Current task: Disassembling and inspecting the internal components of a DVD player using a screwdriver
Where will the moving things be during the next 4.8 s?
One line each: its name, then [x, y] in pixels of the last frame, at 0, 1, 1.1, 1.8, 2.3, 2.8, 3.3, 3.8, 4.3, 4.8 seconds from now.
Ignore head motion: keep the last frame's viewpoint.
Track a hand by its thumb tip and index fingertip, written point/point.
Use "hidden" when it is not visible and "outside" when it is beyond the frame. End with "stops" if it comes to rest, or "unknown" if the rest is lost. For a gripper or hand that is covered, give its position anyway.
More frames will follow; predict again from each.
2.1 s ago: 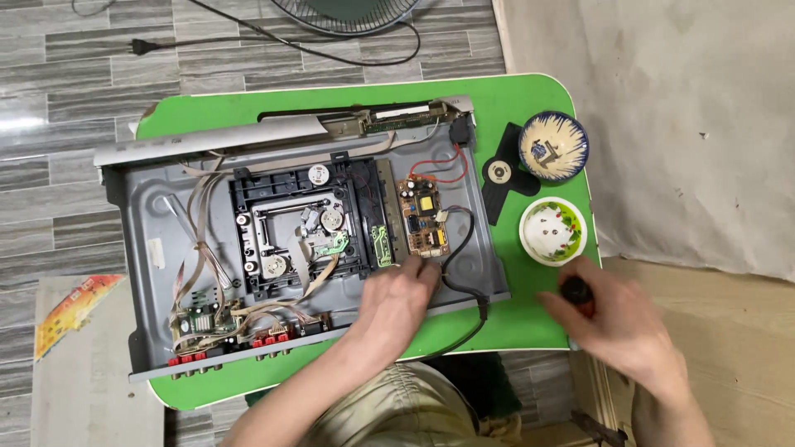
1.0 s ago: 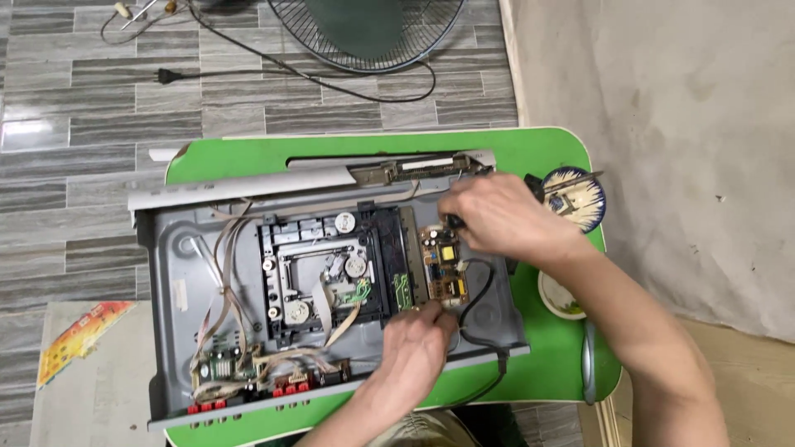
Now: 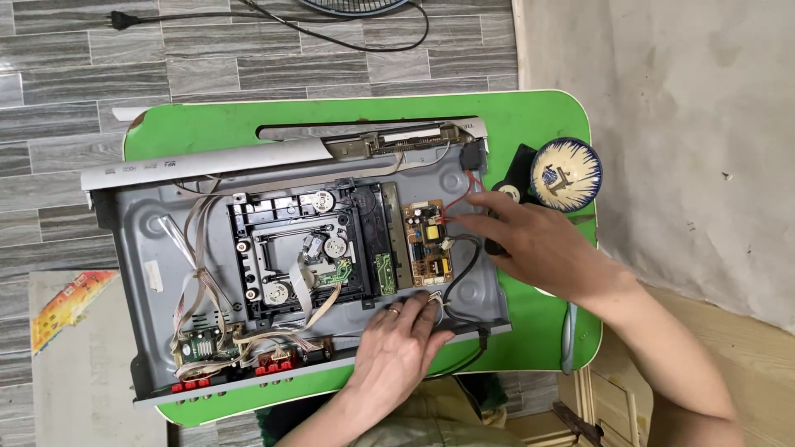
screwdriver with red and black handle: [499, 245] [559, 314] [577, 362] [567, 379] [505, 430] [555, 357] [525, 310] [528, 302] [518, 245] [527, 309]
black power cable with white connector: [462, 274] [465, 292] [486, 302] [478, 324] [464, 388] [471, 362] [464, 383] [417, 340] [417, 340] [411, 315]
thin grey cable with flat white plug: [437, 298] [448, 293] [451, 296] [444, 316] [434, 306] stops
left hand: [451, 333]/[434, 304] [444, 326]/[444, 304] [445, 315]/[446, 290] [435, 316]/[440, 316] [470, 378]/[494, 358] [453, 385]/[462, 369] [463, 396]/[477, 380] [414, 358]/[387, 300] [426, 350]/[398, 290] [385, 328]/[379, 302]
right hand: [493, 255]/[460, 224] [520, 306]/[525, 298] [531, 348]/[528, 345] [523, 369]/[531, 363] [464, 422]/[468, 391] [552, 416]/[573, 397] [511, 346]/[528, 333] [524, 336]/[534, 327] [476, 287]/[478, 282] [510, 376]/[545, 319]

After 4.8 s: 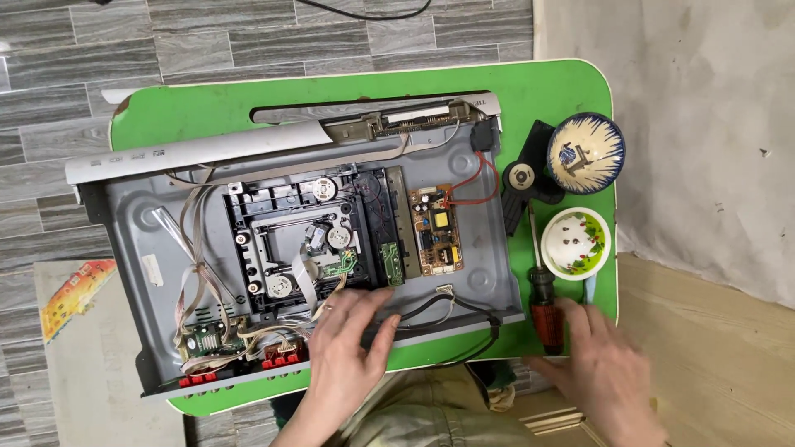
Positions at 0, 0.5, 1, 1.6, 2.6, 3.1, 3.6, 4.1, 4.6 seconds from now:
screwdriver with red and black handle: [543, 294] [625, 339] [585, 302] [563, 280] [512, 297] [512, 310] [498, 301] [522, 303] [521, 305]
black power cable with white connector: [422, 305] [439, 302] [476, 318] stops
left hand: [396, 320]/[388, 293] [440, 333]/[422, 291] [449, 341]/[415, 291] [444, 337]/[420, 306] [448, 344]/[422, 301] [441, 343]/[422, 297] [441, 345]/[420, 295] [438, 342]/[423, 298] [480, 293]/[503, 258]
right hand: [524, 363]/[562, 305] [629, 383]/[647, 354] [635, 349]/[652, 293] [596, 293]/[611, 263] [507, 316]/[526, 288] [532, 327]/[521, 307] [499, 342]/[504, 290] [507, 328]/[538, 307] [525, 337]/[529, 295]

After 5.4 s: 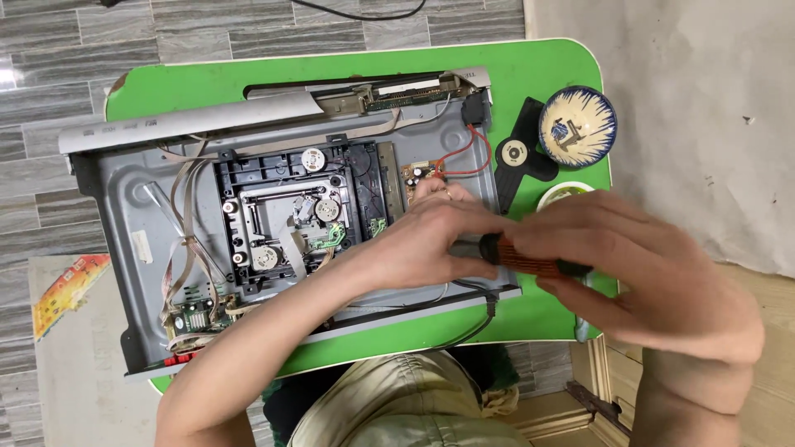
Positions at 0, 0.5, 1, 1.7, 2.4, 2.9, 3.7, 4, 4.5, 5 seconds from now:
screwdriver with red and black handle: [512, 252] [507, 242] [510, 246] [509, 244] [507, 237] [523, 234] [526, 257] [520, 283] [639, 295] [664, 296]
left hand: [498, 279]/[519, 236] [506, 274]/[519, 232] [500, 280]/[512, 230] [499, 281]/[511, 227] [484, 256]/[499, 231] [487, 256]/[495, 233] [445, 247]/[450, 250] [451, 252]/[456, 244] [454, 238]/[465, 217] [449, 240]/[456, 228]
right hand: [538, 275]/[520, 242] [503, 273]/[546, 219] [555, 263]/[525, 212] [537, 262]/[519, 215] [516, 279]/[522, 199] [519, 250]/[554, 211] [526, 293]/[543, 241] [522, 329]/[531, 286] [644, 355]/[726, 323] [669, 351]/[762, 311]

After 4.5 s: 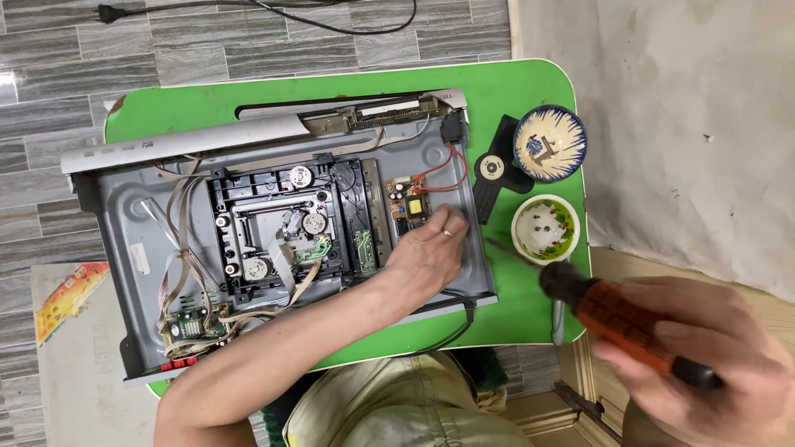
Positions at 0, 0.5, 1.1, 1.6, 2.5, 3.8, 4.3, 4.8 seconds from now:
screwdriver with red and black handle: [594, 305] [619, 306] [581, 292] [513, 261] [497, 255] [493, 258] [475, 252] [461, 271]
left hand: [438, 248]/[450, 227] [434, 249]/[441, 237] [439, 250]/[456, 218] [405, 280]/[393, 270] [379, 303]/[381, 288] stops
right hand: [598, 360]/[663, 332] [624, 356]/[699, 321] [581, 343]/[648, 305] [521, 285]/[538, 239] [506, 269]/[534, 226] [557, 287]/[562, 228] [561, 265]/[525, 223] [436, 261]/[440, 264]

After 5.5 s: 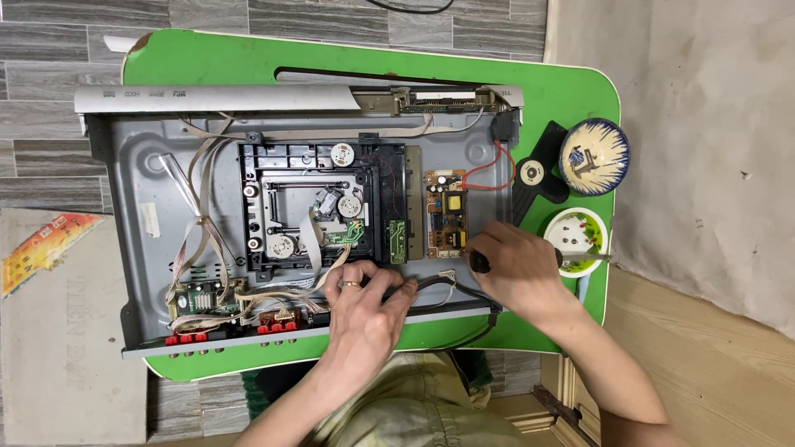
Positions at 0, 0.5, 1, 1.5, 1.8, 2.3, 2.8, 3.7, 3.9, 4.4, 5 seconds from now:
screwdriver with red and black handle: [528, 258] [530, 264] [530, 262] [526, 266] [524, 267] [606, 244] [532, 277] [477, 299] [472, 300] [482, 288] [512, 290]
left hand: [407, 295]/[414, 279] [407, 294]/[414, 280] [403, 295]/[414, 280] [399, 293]/[413, 280] [402, 294]/[412, 276] [412, 290]/[415, 276] [451, 324]/[423, 275] [413, 302]/[425, 277] [413, 303]/[425, 277] [416, 303]/[427, 278] [435, 295]/[438, 234]
right hand: [468, 250]/[468, 249] [464, 253]/[474, 253] [464, 251]/[473, 251] [467, 251]/[473, 250] [474, 250]/[472, 250] [578, 241]/[581, 230] [641, 294]/[594, 270] [504, 359]/[537, 296] [499, 360]/[510, 297] [514, 349]/[547, 282] [509, 315]/[475, 299]

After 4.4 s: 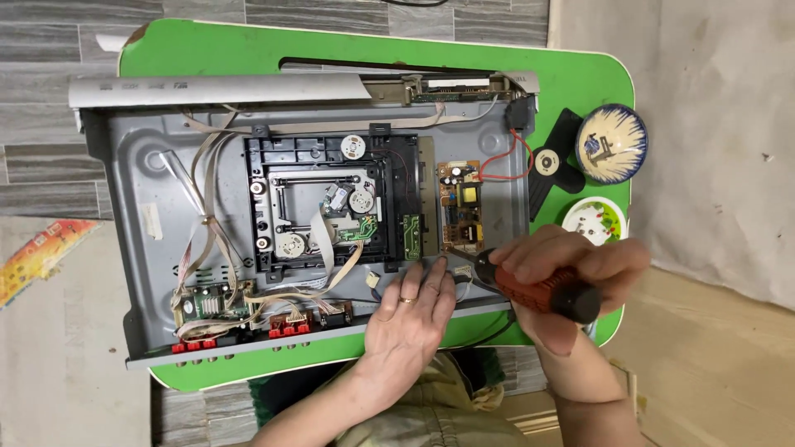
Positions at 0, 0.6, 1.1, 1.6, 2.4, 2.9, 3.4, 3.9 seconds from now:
screwdriver with red and black handle: [518, 281] [561, 281] [582, 299] [567, 284] [526, 274] [537, 266] [542, 256] [535, 249]
light blue toothbrush: [591, 328] [591, 328] [705, 271] [759, 232] stops
left hand: [435, 301]/[446, 274] [461, 292]/[463, 226] [509, 291]/[508, 262] [509, 288]/[507, 274] [501, 292]/[512, 264] [510, 295]/[527, 249] [504, 281]/[524, 226] [501, 270]/[508, 239]
right hand: [560, 346]/[590, 272] [566, 308]/[517, 293] [562, 321]/[552, 342] [630, 320]/[569, 339] [508, 301]/[525, 250] [520, 315]/[572, 241] [565, 292]/[543, 246] [519, 273]/[538, 225]

